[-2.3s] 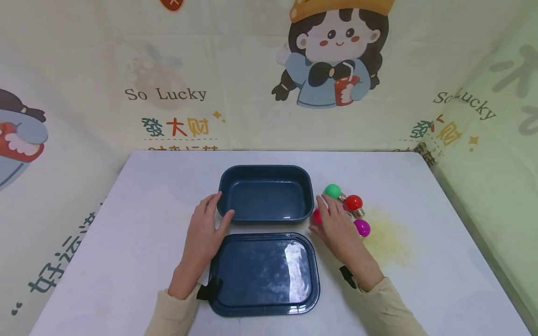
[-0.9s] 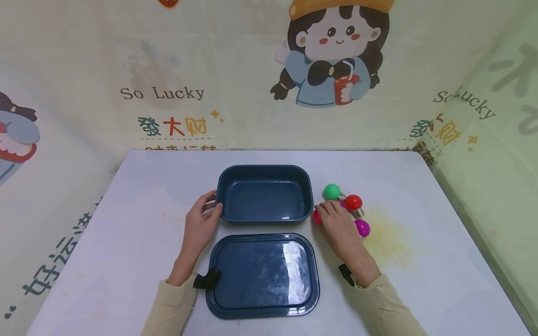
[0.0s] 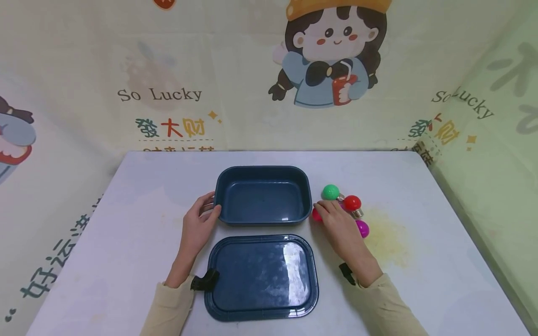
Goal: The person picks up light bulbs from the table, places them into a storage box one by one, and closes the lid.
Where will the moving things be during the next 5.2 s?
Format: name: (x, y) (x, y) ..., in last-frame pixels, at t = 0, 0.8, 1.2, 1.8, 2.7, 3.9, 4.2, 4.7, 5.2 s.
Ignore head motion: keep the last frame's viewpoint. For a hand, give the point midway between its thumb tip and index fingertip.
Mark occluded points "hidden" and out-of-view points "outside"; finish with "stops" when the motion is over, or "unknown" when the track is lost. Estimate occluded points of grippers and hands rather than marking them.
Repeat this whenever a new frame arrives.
pink light bulb: (317, 215) (318, 203) (315, 199) (308, 194) (297, 191) (288, 195) stops
right hand: (319, 219) (318, 208) (315, 202) (306, 196) (295, 193) (286, 197) stops

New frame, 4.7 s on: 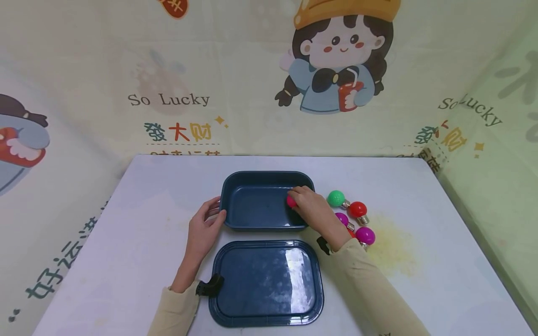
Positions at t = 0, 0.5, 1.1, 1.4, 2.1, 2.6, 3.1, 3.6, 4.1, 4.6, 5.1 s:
right hand: (290, 203) (290, 201) (293, 199) (297, 200) (312, 203) (322, 208) (328, 213) (333, 220) (335, 224) (336, 223) (334, 219)

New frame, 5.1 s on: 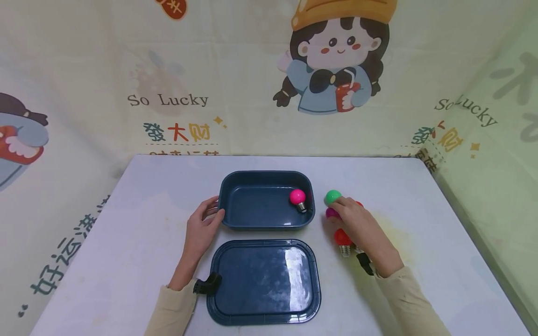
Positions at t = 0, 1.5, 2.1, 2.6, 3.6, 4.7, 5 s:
purple light bulb: (332, 214) (312, 198) (299, 197) (293, 198) (287, 207) stops
right hand: (331, 218) (309, 201) (297, 201) (290, 204) (283, 210) stops

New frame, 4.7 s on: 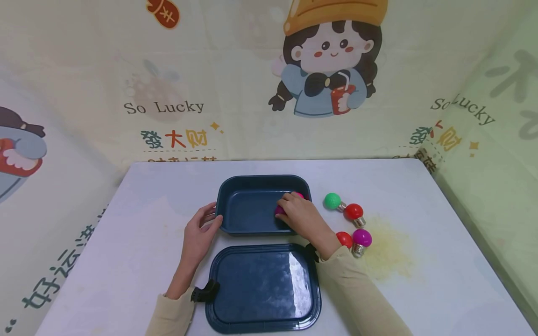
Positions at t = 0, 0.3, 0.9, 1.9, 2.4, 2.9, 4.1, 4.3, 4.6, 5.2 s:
purple light bulb: (280, 212) (280, 212) (282, 224) stops
red light bulb: (345, 240) (345, 240) (345, 240) (345, 240) (345, 240) (345, 240) (333, 237) (330, 231) (324, 227) (314, 216)
right hand: (277, 214) (277, 212) (285, 212) (313, 217) (323, 221) (331, 231) (330, 240) (328, 236) (319, 231) (309, 219)

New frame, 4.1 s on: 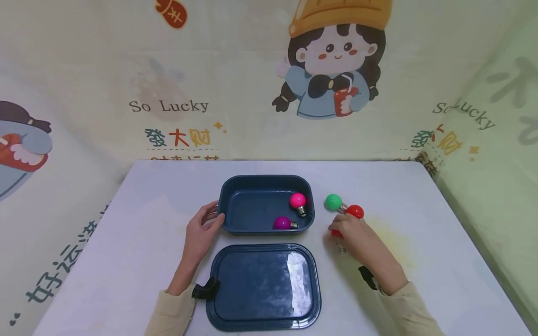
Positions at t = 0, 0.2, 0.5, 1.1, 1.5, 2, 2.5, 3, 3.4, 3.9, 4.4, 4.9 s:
red light bulb: (337, 234) (334, 229) (328, 224) (319, 213) (308, 208) (296, 204) (293, 203) (287, 203) (283, 204) (280, 205) stops
right hand: (331, 240) (329, 236) (321, 231) (311, 219) (301, 213) (291, 211) (287, 209) (281, 209) (278, 210) stops

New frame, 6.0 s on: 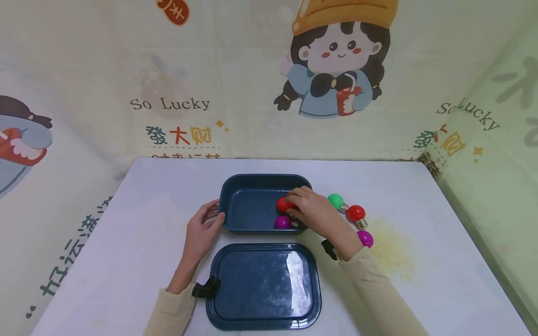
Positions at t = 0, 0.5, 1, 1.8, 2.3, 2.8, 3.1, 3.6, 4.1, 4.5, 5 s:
purple light bulb: (365, 239) (365, 239) (365, 239) (365, 239) (365, 239) (365, 239) (361, 240) (359, 237) (354, 231) (347, 224) (332, 217)
right hand: (286, 210) (299, 213) (312, 215) (334, 221) (346, 231) (350, 238) (352, 240) (352, 241) (345, 233) (337, 226) (323, 216)

